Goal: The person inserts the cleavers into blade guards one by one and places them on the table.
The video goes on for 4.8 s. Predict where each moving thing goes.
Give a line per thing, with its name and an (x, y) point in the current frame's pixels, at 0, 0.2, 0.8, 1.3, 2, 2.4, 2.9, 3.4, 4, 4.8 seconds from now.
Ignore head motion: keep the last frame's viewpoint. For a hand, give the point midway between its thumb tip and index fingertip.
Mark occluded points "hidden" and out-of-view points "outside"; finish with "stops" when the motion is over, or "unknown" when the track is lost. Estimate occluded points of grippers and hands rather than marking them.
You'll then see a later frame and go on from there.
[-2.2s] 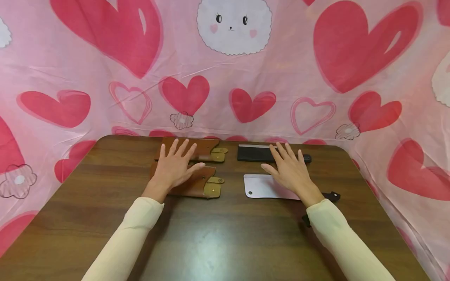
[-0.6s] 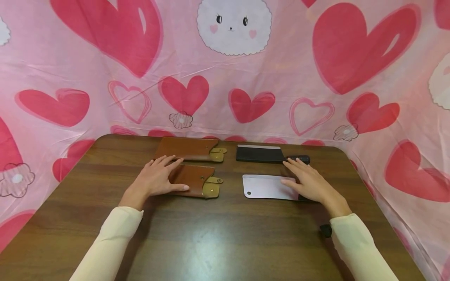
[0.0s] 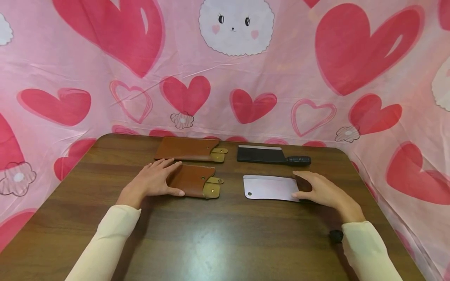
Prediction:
silver cleaver with black riveted handle: (286, 190) (286, 190) (286, 190) (287, 189) (288, 186) (286, 181) (280, 177) (274, 174) (269, 175) (265, 173)
brown leather blade guard with curved end: (188, 180) (188, 180) (188, 180) (188, 180) (189, 180) (190, 176) (191, 172) (192, 171) stops
left hand: (181, 179) (180, 181) (181, 182) (181, 182) (181, 182) (183, 178) (183, 175) (185, 174) (187, 173) (189, 171)
right hand: (294, 186) (297, 190) (306, 195) (311, 201) (312, 198) (309, 192) (304, 188) (298, 185) (292, 184) (288, 182)

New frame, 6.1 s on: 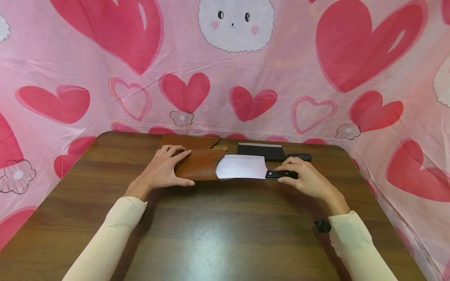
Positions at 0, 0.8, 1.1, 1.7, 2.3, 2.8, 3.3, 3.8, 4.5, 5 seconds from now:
silver cleaver with black riveted handle: (256, 169) (251, 168) (249, 168) (245, 168) (241, 168) (235, 168) (232, 168) stops
right hand: (278, 178) (273, 178) (271, 177) (265, 178) (260, 177) (254, 178) (250, 177) (247, 177) stops

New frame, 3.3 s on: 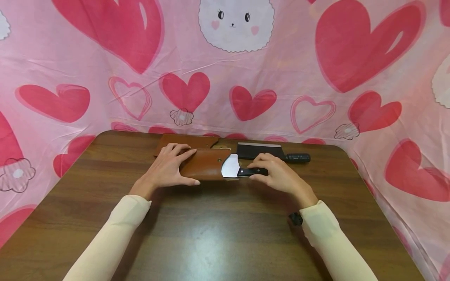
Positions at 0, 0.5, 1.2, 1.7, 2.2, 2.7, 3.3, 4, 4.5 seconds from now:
silver cleaver with black riveted handle: (231, 168) (230, 168) (229, 168) (230, 169) (233, 170) (234, 172) (236, 180) (235, 184) (235, 185)
brown leather blade guard with curved end: (200, 165) (201, 165) (202, 165) (203, 166) (206, 166) (208, 169) (210, 176) (209, 180) (209, 181)
left hand: (196, 167) (196, 167) (198, 167) (199, 168) (203, 168) (205, 171) (208, 178) (208, 184) (208, 185)
right hand: (250, 176) (246, 176) (244, 175) (244, 176) (247, 176) (248, 178) (250, 185) (249, 190) (248, 192)

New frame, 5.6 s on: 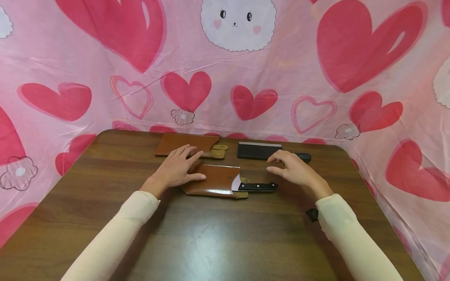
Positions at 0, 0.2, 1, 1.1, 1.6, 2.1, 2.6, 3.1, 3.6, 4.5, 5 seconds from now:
rectangular brown leather blade guard: (193, 143) (193, 143) (193, 143) (193, 143) (193, 143) (193, 143) (193, 143) (193, 143) (199, 143) (199, 140) (204, 139)
left hand: (203, 165) (201, 161) (198, 153) (197, 153) (197, 148) (197, 147) (198, 148) stops
right hand: (269, 168) (272, 164) (283, 156) (283, 156) (285, 156) (287, 157) (292, 159) (290, 159) (291, 158) (295, 158) (295, 156)

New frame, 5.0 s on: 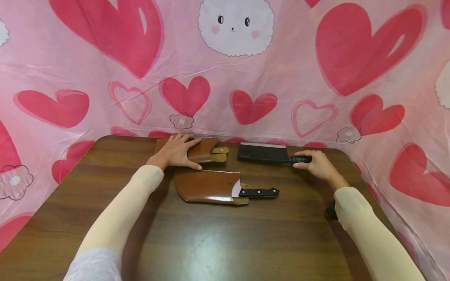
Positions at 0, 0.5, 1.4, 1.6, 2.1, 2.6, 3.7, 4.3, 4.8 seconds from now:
black cleaver: (277, 155) (274, 153) (271, 152) (270, 153) (267, 154) (266, 154) (262, 154) stops
left hand: (200, 153) (199, 154) (201, 154) (201, 155) (203, 156) (205, 156) stops
right hand: (296, 160) (293, 160) (291, 159) (290, 159) (288, 160) (287, 160) (282, 160) (280, 161) (279, 162)

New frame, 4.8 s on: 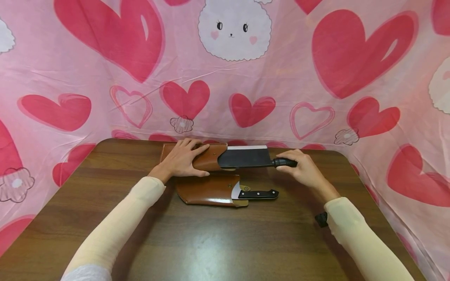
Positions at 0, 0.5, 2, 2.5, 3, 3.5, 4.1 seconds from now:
black cleaver: (259, 158) (257, 158) (253, 158) (249, 159) (247, 160) (243, 160) (241, 160)
rectangular brown leather blade guard: (205, 158) (205, 158) (209, 159) (211, 159) stops
left hand: (208, 160) (209, 160) (213, 161) (216, 161) (217, 162) stops
right hand: (278, 164) (275, 164) (270, 164) (265, 165) (263, 165) (257, 166) (254, 164)

